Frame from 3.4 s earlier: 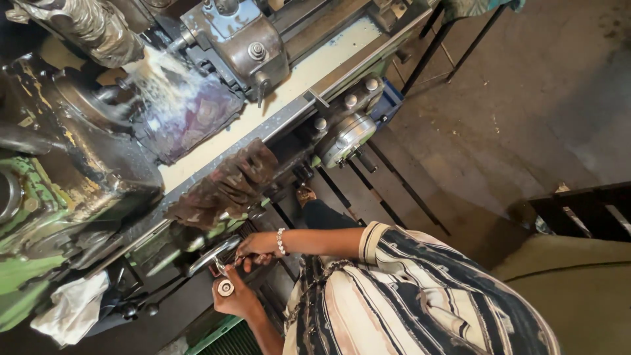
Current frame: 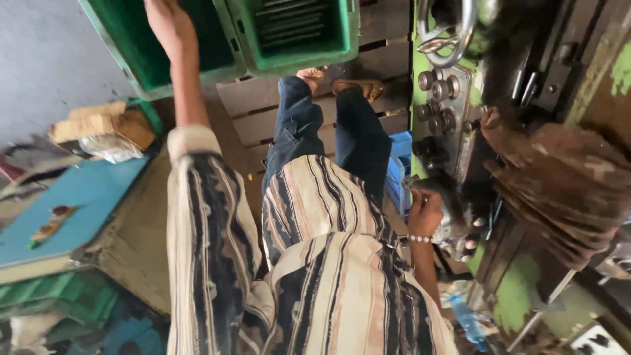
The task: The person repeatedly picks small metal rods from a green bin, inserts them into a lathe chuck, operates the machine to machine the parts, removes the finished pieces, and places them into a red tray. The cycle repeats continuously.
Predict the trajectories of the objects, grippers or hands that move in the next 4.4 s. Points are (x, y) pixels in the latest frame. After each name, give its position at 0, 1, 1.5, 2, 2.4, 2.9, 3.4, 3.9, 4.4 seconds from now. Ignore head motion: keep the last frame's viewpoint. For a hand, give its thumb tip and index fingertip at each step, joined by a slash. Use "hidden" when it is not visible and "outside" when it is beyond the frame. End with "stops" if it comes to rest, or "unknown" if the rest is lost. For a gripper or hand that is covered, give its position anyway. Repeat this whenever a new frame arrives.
steel rod: hidden (476, 185) (458, 212) (464, 194) (471, 176) (474, 155) (491, 164) (513, 178) (525, 153)
ring-shaped metal driving dog: (410, 183) (480, 183) (460, 211) (466, 193) (472, 176) (476, 154) (493, 162) (515, 178) (528, 152)
metal T-handle wrench: (420, 194) (477, 208) (476, 203) (474, 197) (473, 193) (500, 184) (513, 205) (524, 198) (531, 160)
left hand: outside (484, 179)/(481, 181) (452, 223)/(469, 200) (408, 232)/(425, 213) (469, 187)/(489, 166) (480, 156)/(485, 148) (498, 165)/(492, 159) (521, 197)/(517, 171) (547, 167)/(529, 154)
right hand: (414, 190)/(422, 194) (472, 205)/(479, 206) (444, 182)/(428, 194) (388, 182)/(385, 189) (512, 187)/(467, 168) (510, 193)/(495, 156) (507, 209)/(540, 199) (535, 217)/(507, 198) (535, 178)/(504, 171)

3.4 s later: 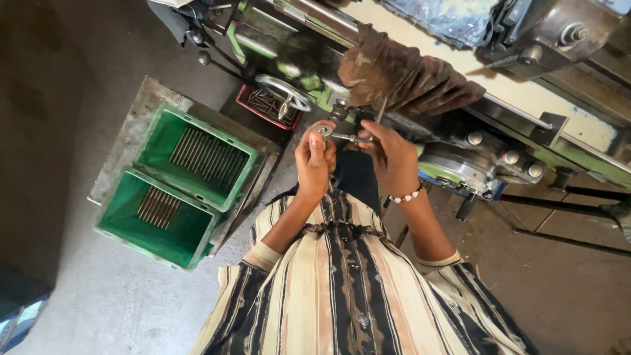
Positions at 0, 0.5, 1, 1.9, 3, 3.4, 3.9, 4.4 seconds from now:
steel rod: (322, 133) (337, 128) (354, 110) (451, 116) outside outside outside outside
ring-shaped metal driving dog: (322, 131) (339, 127) (356, 108) (486, 67) outside outside outside outside
metal T-handle wrench: (361, 137) (366, 126) (362, 102) (412, 95) hidden hidden hidden hidden
left hand: (315, 132)/(331, 128) (342, 132)/(338, 121) (351, 101)/(339, 106) (409, 92)/(391, 111) outside outside outside outside
right hand: (367, 142)/(364, 119) (376, 129)/(371, 134) (377, 106)/(367, 121) (417, 107)/(425, 104) (626, 31)/outside (587, 54)/(601, 57) (617, 27)/(626, 31) (618, 26)/(625, 30)

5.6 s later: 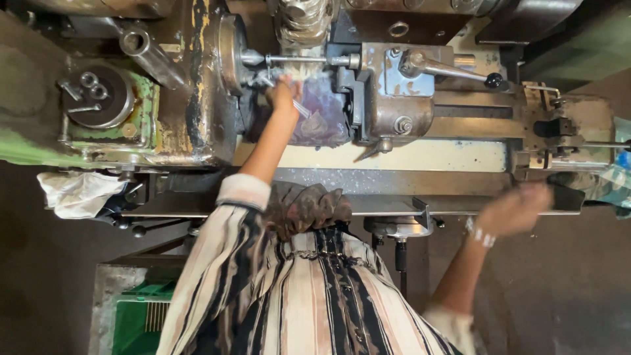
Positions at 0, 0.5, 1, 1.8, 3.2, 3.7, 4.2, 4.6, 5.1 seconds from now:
steel rod: (296, 104) (230, 201) (235, 283) (249, 284) hidden hidden hidden hidden hidden
ring-shaped metal driving dog: (270, 82) (230, 197) (233, 285) (245, 287) (338, 290) (309, 289) (277, 287) (249, 287) (246, 317)
metal T-handle wrench: hidden hidden (290, 263) hidden hidden hidden hidden (294, 269) (298, 300)
left hand: (282, 75)/(281, 74) (248, 200)/(238, 188) (254, 265)/(249, 270) (261, 271)/(255, 277) (215, 297)/(212, 293) unknown
right hand: (528, 187)/(525, 186) (401, 229)/(400, 229) (299, 250)/(293, 256) (270, 264)/(279, 279) (380, 279)/(382, 276) (368, 279)/(372, 277) (354, 286)/(357, 283) (293, 270)/(296, 266) (295, 301)/(298, 297)

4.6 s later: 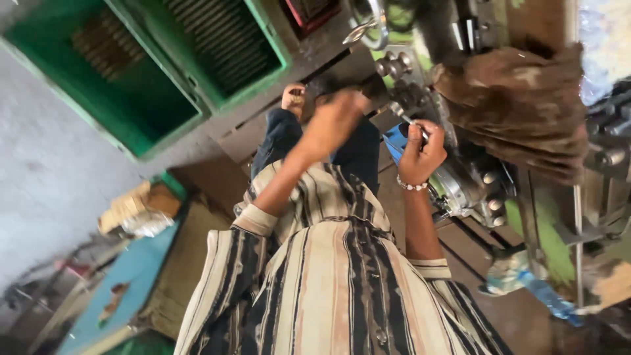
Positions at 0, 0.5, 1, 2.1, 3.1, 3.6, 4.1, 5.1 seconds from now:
steel rod: hidden (417, 152) (424, 160) (340, 136) (472, 93) (540, 87) (578, 58) outside
ring-shaped metal driving dog: (398, 109) (426, 142) (427, 159) (359, 92) (513, 40) (595, 51) outside outside
metal T-handle wrench: (414, 125) (436, 165) (415, 157) (400, 110) (592, 92) (618, 99) outside hidden
steel tailstock lever with black knob: outside outside outside outside outside outside outside (613, 61)
left hand: (354, 103)/(353, 95) (424, 139)/(435, 142) (432, 172)/(435, 144) (369, 95)/(357, 104) (518, 60)/(507, 75) (595, 74)/(561, 82) outside/(600, 53) outside
right hand: (413, 126)/(416, 125) (430, 163)/(440, 163) (429, 163)/(408, 163) (396, 118)/(407, 108) (580, 99)/(607, 107) (612, 98)/(609, 120) outside (612, 88)/(606, 96)

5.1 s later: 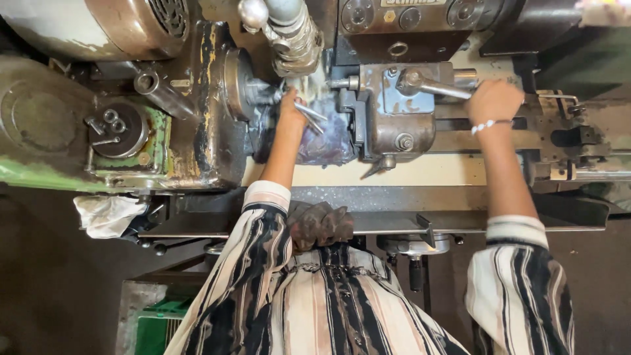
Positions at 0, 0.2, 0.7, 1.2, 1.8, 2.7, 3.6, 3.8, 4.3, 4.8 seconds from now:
steel rod: (312, 120) (314, 107) (318, 95) (314, 96) (314, 93) (298, 69) (298, 196) (315, 234) (307, 261) (266, 282)
steel rod: (310, 110) (309, 98) (312, 87) (308, 85) (308, 84) (295, 60) hidden hidden hidden hidden
ring-shaped metal driving dog: hidden hidden (285, 108) (281, 105) (282, 103) (268, 85) (289, 156) (311, 192) (290, 224) (265, 248)
ring-shaped metal driving dog: (288, 102) (284, 93) (286, 88) (286, 84) (286, 82) (269, 63) hidden hidden hidden hidden
metal T-handle wrench: hidden hidden hidden hidden hidden hidden hidden hidden (361, 259) (374, 269)
steel tailstock lever with black knob: (446, 90) (453, 75) (456, 74) (456, 73) (453, 73) (444, 72) hidden hidden hidden hidden
flat metal snap gauge: (426, 228) (426, 228) (426, 228) (426, 228) (426, 228) (426, 228) (423, 219) (358, 230) (357, 242) (361, 245)
left hand: (293, 79)/(292, 82) (296, 89)/(294, 85) (293, 87)/(291, 84) (290, 84)/(292, 81) (292, 82)/(291, 79) (275, 64)/(277, 61) (288, 156)/(312, 151) (309, 184)/(340, 183) (327, 234)/(330, 210) (279, 230)/(303, 232)
right hand: (479, 93)/(485, 98) (484, 83)/(494, 83) (489, 82)/(499, 83) (489, 83)/(499, 83) (486, 84)/(498, 84) (470, 91)/(486, 91) (416, 222)/(414, 223) (367, 247)/(359, 237) (349, 246)/(350, 242) (362, 243)/(356, 245)

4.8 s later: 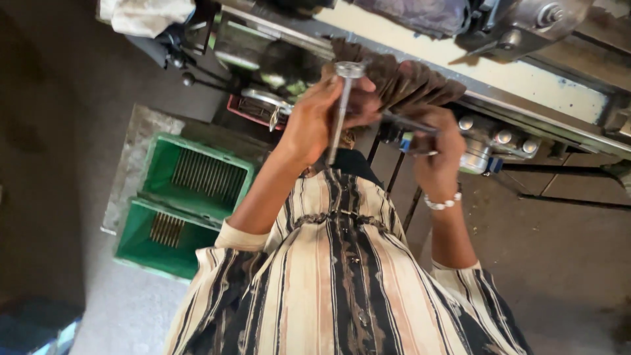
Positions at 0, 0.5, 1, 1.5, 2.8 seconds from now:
steel rod: (340, 113) (379, 110) (291, 93) (218, 154) (293, 140)
ring-shaped metal driving dog: (349, 69) (382, 104) (293, 84) (218, 152) (294, 139)
metal T-handle wrench: (426, 153) hidden hidden hidden (318, 139)
flat metal snap gauge: (412, 128) (374, 146) (402, 113) (524, 48) (542, 71)
left hand: (338, 79)/(365, 89) (371, 112)/(390, 107) (293, 109)/(304, 98) (231, 147)/(229, 154) (306, 129)/(298, 137)
right hand: (415, 125)/(417, 121) (366, 148)/(371, 134) (409, 121)/(407, 108) (506, 73)/(520, 65) (318, 132)/(314, 140)

